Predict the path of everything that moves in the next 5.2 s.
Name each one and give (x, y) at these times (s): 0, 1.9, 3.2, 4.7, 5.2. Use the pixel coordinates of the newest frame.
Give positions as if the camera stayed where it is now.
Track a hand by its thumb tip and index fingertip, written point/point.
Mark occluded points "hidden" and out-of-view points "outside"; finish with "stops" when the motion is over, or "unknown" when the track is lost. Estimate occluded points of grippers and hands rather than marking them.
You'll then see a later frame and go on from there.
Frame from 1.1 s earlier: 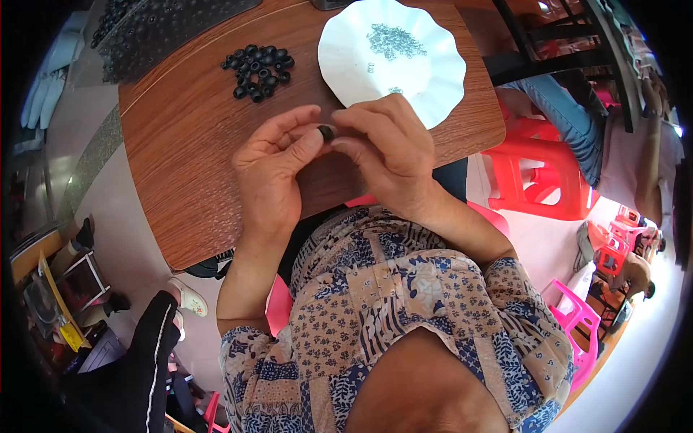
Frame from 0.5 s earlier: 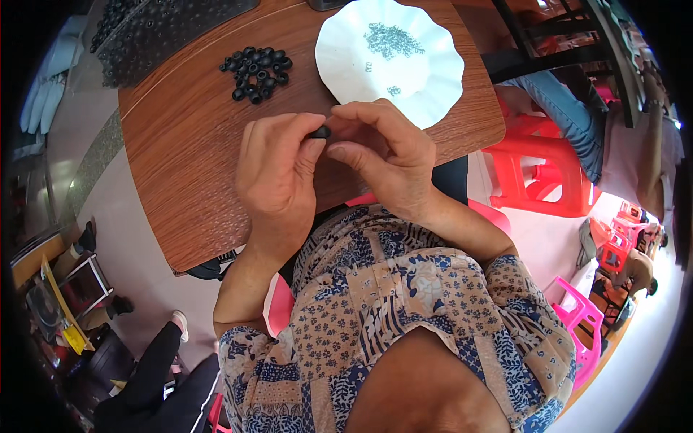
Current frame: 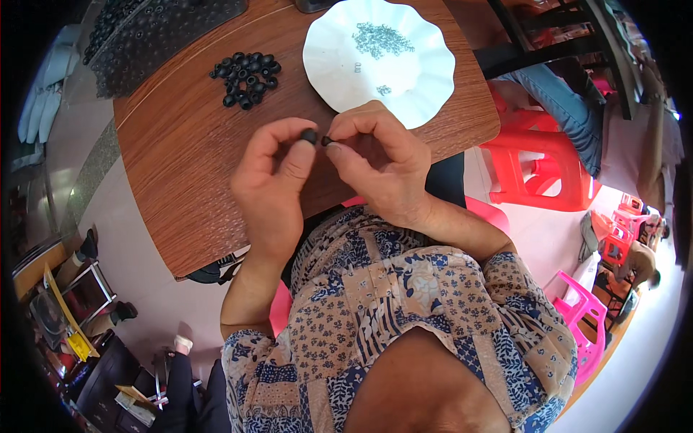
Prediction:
black cord-lock bead: (309, 136) hidden (311, 125) (322, 133) (334, 139)
small black plunger: (326, 141) hidden hidden (341, 140) (343, 139)
small metal spring: (357, 67) hidden (312, 125) (326, 133) hidden
right hand: (335, 150)/(335, 133) (355, 73)/(356, 69) (347, 144)/(335, 134) (348, 155)/(345, 135) (349, 150)/(347, 132)

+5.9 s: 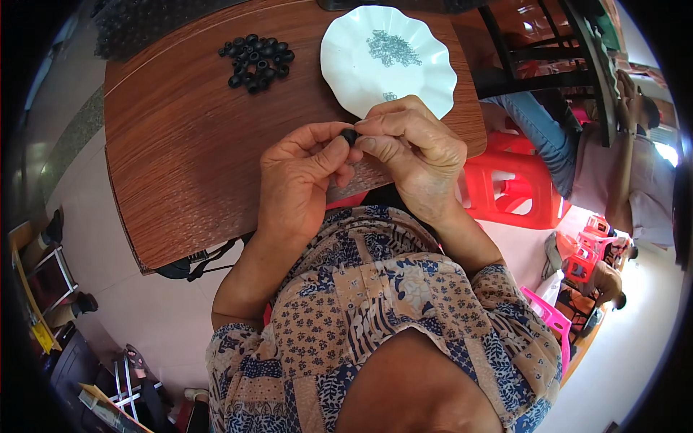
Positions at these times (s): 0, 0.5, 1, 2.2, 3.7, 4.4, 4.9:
black cord-lock bead: (348, 137) (348, 137) (348, 133) (339, 123) hidden hidden hidden
black cord-lock bead: hidden hidden hidden hidden hidden (298, 136) (324, 144)
left hand: (340, 139)/(348, 128) (338, 136)/(348, 129) (340, 133)/(350, 125) (322, 120)/(333, 115) (233, 89)/(227, 72) (292, 141)/(300, 128) (326, 153)/(320, 132)
right hand: (365, 139)/(364, 128) (365, 140)/(361, 125) (358, 141)/(358, 118) (345, 133)/(347, 107) (352, 154)/(347, 137) (315, 136)/(314, 119) (338, 138)/(333, 123)

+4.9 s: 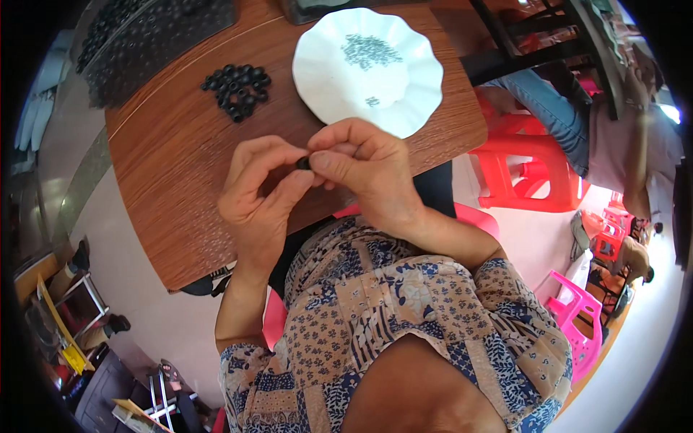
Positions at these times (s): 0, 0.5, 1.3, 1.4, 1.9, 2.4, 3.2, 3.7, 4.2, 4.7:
black cord-lock bead: (304, 163) (299, 164) (296, 162) (295, 161) (298, 161) (291, 154) (304, 158) (277, 150) (224, 162) (225, 159)
small metal spring: hidden hidden (350, 78) (350, 78) (344, 93) (338, 110) (302, 132) (279, 148) (226, 160) (227, 156)
left hand: (308, 172)/(298, 153) (303, 172)/(300, 156) (297, 168)/(292, 151) (297, 167)/(292, 151) (300, 166)/(295, 150) (289, 160)/(293, 143) (299, 165)/(302, 147) (268, 157)/(276, 141) (215, 172)/(227, 155) (215, 169)/(227, 151)
right hand: (316, 157)/(312, 141) (368, 124)/(362, 120) (396, 96)/(388, 82) (393, 97)/(385, 84) (359, 73)/(353, 66) (347, 108)/(349, 101) (324, 163)/(309, 150) (307, 154)/(288, 137) (244, 70)/(231, 59) (218, 79)/(212, 79)

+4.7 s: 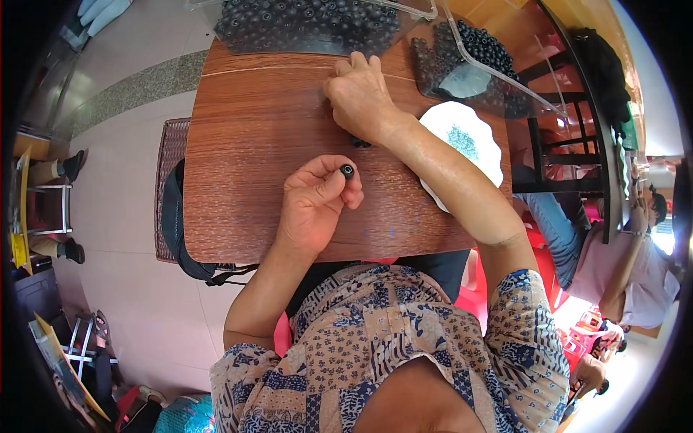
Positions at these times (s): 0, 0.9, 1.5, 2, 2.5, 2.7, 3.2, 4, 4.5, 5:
black cord-lock bead: (346, 171) (350, 171) (388, 192) (404, 198) (405, 201) (406, 201) (406, 199) stops
small black plunger: hidden (385, 175) (412, 189) (421, 199) (416, 202) (415, 202) (417, 198) (413, 196) hidden hidden
small metal spring: (348, 170) (349, 170) (388, 190) (405, 197) hidden hidden hidden hidden hidden hidden
left hand: (337, 175)/(348, 165) (343, 174)/(350, 165) (382, 192)/(390, 184) (400, 200)/(404, 187) (403, 205)/(405, 189) (405, 205)/(405, 189) (405, 203)/(407, 190) (404, 195)/(407, 188) stops
right hand: (343, 97)/(336, 94) (385, 184)/(387, 168) (410, 198)/(412, 182) (417, 212)/(425, 193) (416, 211)/(420, 196) (415, 211)/(419, 196) (415, 210)/(423, 193) (415, 208)/(427, 194) (410, 203)/(423, 193) (410, 212)/(420, 192)

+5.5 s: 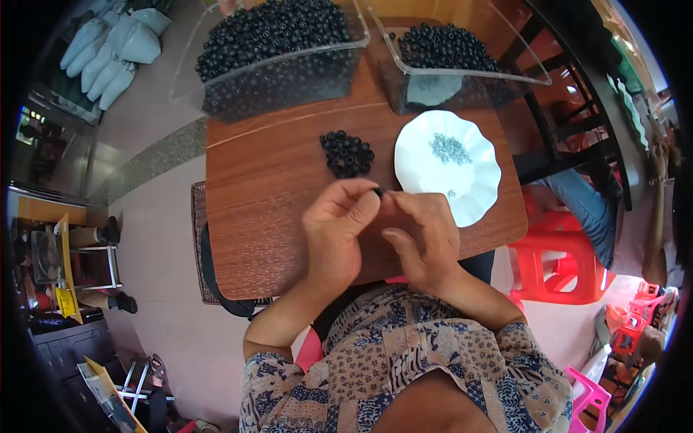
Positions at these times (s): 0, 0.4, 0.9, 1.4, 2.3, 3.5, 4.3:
black cord-lock bead: hidden hidden hidden hidden (361, 213) (380, 235) (381, 230)
left hand: (372, 197)/(376, 187) (278, 16)/(270, 4) (308, 125)/(311, 111) (338, 189)/(343, 172) (356, 220)/(357, 205) (372, 233)/(374, 219) (378, 227)/(381, 224)
right hand: (394, 228)/(403, 202) (409, 237)/(410, 219) (404, 243)/(404, 235) (400, 249)/(399, 240) (395, 232)/(394, 219) (391, 239)/(386, 223) (460, 195)/(459, 184)

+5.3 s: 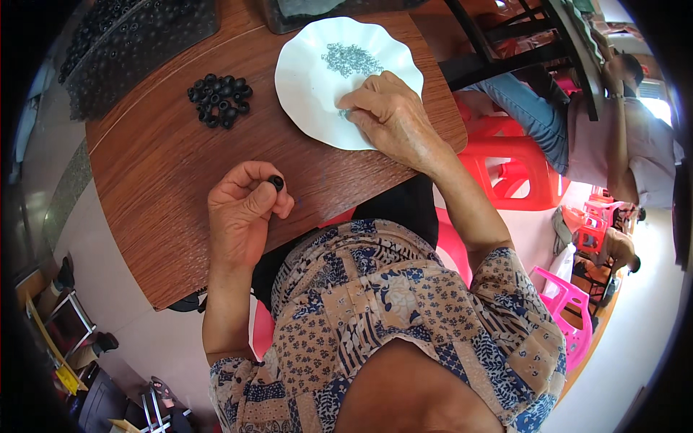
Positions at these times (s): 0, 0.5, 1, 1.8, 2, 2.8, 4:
black cord-lock bead: (275, 183) (278, 180) (280, 169) hidden hidden hidden (308, 169)
tangled clump of metal springs: (343, 113) (334, 109) (325, 107) (319, 135) (317, 143) (309, 144) (311, 148)
left hand: (268, 184)/(274, 174) (272, 182)/(277, 175) (275, 169)/(277, 156) (309, 149)/(304, 130) (315, 148)/(311, 131) (302, 147)/(304, 148) (297, 144)/(308, 149)
right hand: (358, 113)/(357, 110) (348, 116)/(344, 106) (335, 115)/(336, 106) (326, 129)/(322, 130) (323, 136)/(317, 138) (320, 150)/(316, 135) (329, 153)/(321, 132)

